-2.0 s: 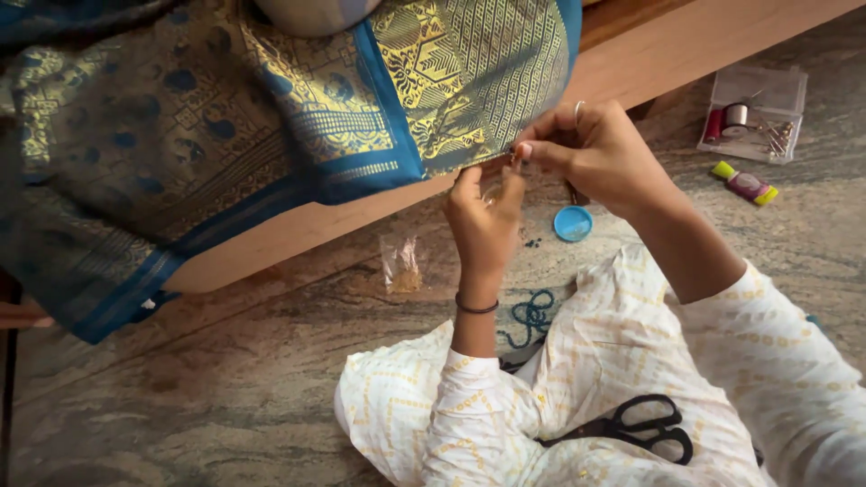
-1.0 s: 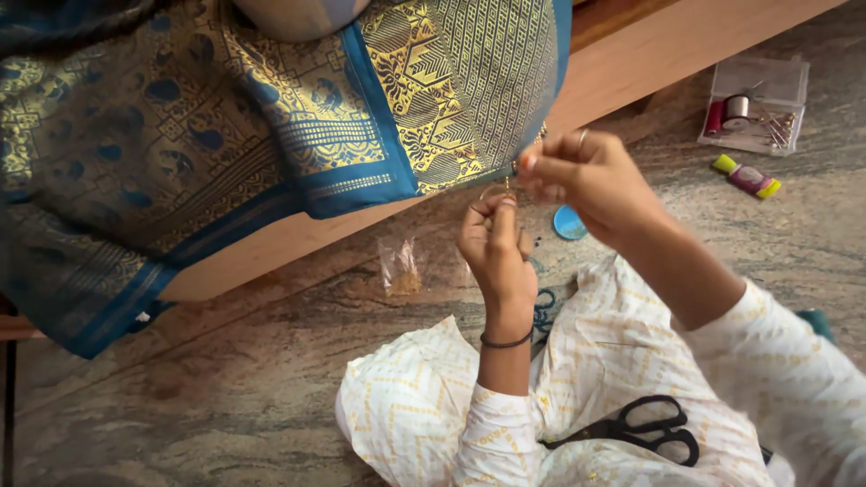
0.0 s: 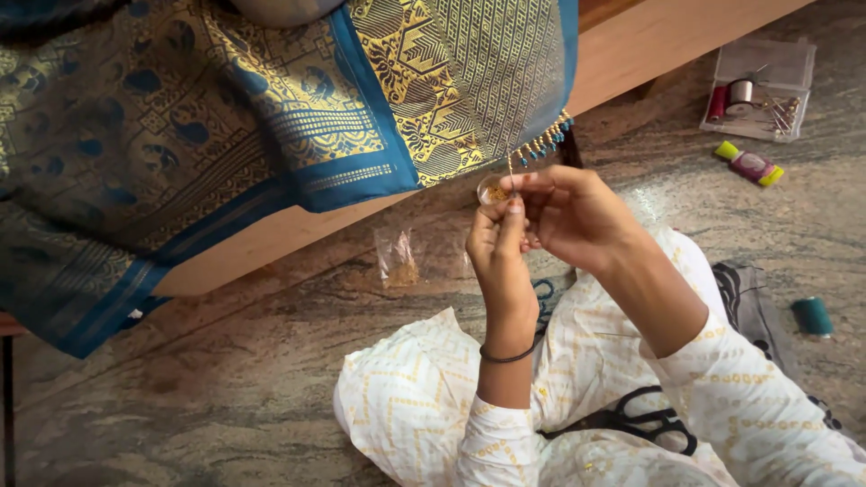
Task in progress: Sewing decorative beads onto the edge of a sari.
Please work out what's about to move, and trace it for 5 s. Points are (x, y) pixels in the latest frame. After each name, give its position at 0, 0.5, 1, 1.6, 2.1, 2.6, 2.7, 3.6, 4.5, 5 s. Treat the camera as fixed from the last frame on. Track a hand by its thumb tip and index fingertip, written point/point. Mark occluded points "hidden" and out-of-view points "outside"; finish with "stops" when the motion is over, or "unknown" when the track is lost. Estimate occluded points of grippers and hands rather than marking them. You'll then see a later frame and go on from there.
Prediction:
teal sewing thread with needle: (514, 189) (520, 205) (524, 212) (513, 218) (505, 222) (547, 234) (552, 238) (542, 247) (543, 266) (549, 283)
left hand: (514, 203)/(519, 207) (525, 214)/(528, 219) (530, 216)/(531, 217) (502, 179)/(505, 179) (493, 144)/(508, 156) (505, 145)/(524, 151) (508, 147)/(527, 153) (548, 260)/(560, 242) (542, 272)/(561, 253) (534, 272)/(564, 258)
right hand: (532, 175)/(509, 184) (523, 176)/(508, 182) (516, 174)/(502, 192) (512, 168)/(512, 188) (511, 230)/(505, 234) (574, 215)/(515, 250) (578, 220)/(517, 256) (625, 274)/(584, 276) (634, 300)/(603, 302) (612, 290)/(605, 276)

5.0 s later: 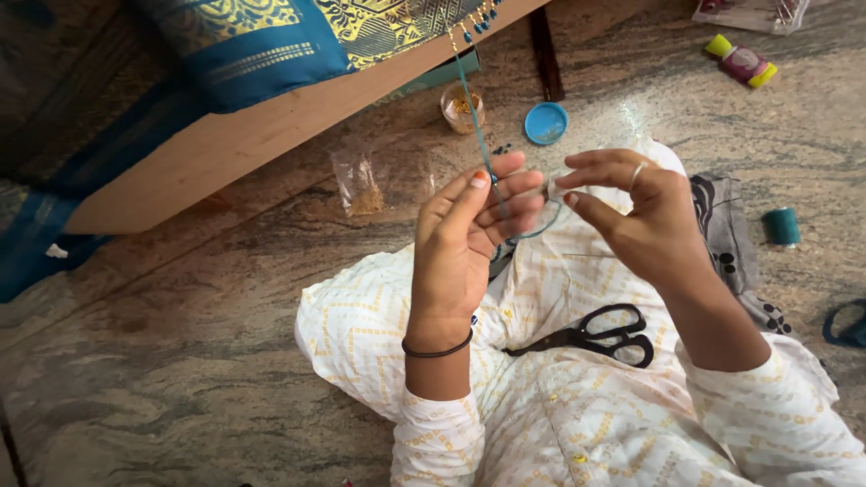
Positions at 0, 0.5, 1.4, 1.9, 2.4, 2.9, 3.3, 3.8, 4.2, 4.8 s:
teal sewing thread with needle: (498, 192) (481, 168) (481, 173) (484, 175) (483, 167) (493, 185) (513, 199) (489, 135) (501, 169) (547, 238)
left hand: (479, 177)/(513, 161) (491, 208)/(524, 216) (493, 208)/(519, 219) (494, 209)/(520, 219) (493, 208)/(519, 218) (502, 214)/(530, 227) (521, 242)/(543, 255) (488, 148)/(494, 142) (483, 125)/(492, 118) (455, 74)/(471, 67)
right hand: (567, 196)/(561, 181) (496, 78)/(468, 81) (467, 88)/(454, 93) (467, 52)/(454, 63) (495, 49)/(507, 7) (487, 134)/(476, 138) (511, 149)/(502, 149) (510, 170)/(507, 172) (516, 206)/(508, 208) (569, 216)/(562, 221)

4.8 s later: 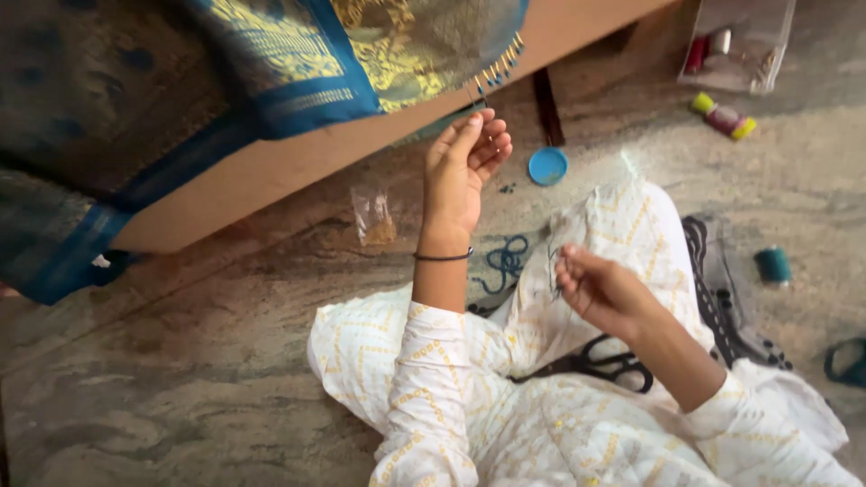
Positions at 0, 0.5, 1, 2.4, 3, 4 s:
teal sewing thread with needle: (552, 268) (579, 250) (638, 233) (627, 226) (604, 220) (623, 259)
left hand: (473, 122)/(487, 117) (515, 205)/(528, 204) (524, 202)/(537, 198) (580, 205)/(583, 212) (559, 207)/(562, 211) (422, 225)/(420, 225)
right hand: (573, 250)/(567, 254) (677, 213)/(676, 214) (784, 226)/(808, 209) (660, 220)/(658, 211) (657, 237)/(648, 236) outside

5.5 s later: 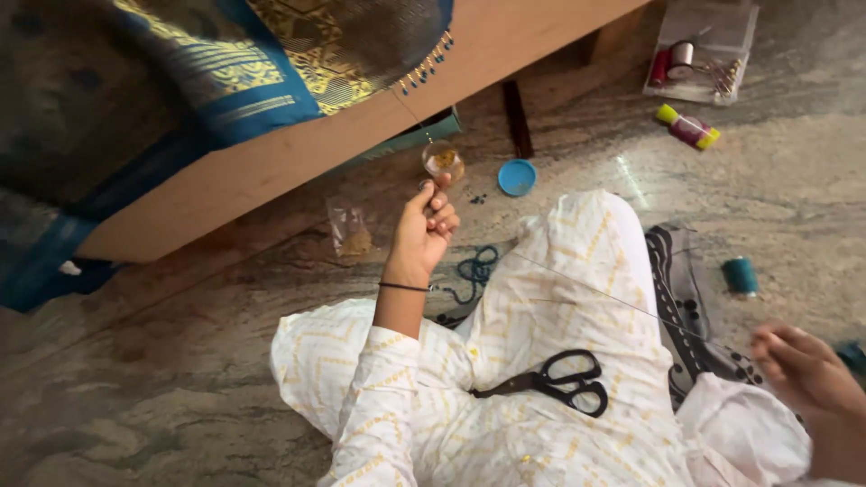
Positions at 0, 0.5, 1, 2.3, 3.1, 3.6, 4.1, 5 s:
teal sewing thread with needle: (568, 277) (545, 263) (544, 246) (442, 182) (493, 246) (525, 287) (443, 308) (395, 319)
left hand: (430, 185)/(447, 184) (412, 151)/(424, 147) (409, 157)/(426, 151) (442, 209)/(462, 201) (569, 251)/(576, 231) (429, 296)/(432, 301) (339, 320)/(336, 326) (328, 323)/(324, 331)

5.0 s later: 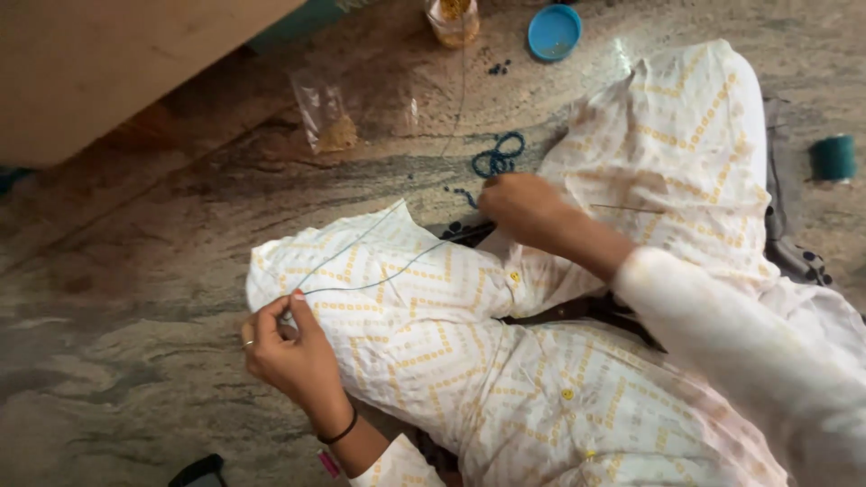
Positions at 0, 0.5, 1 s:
teal sewing thread with needle: (379, 280) (354, 252) (583, 129)
left hand: (295, 297)/(290, 307) (298, 279)/(289, 286) (469, 141)/(467, 141)
right hand: (500, 214)/(502, 216) (542, 165)/(545, 144) (737, 103)/(744, 92)

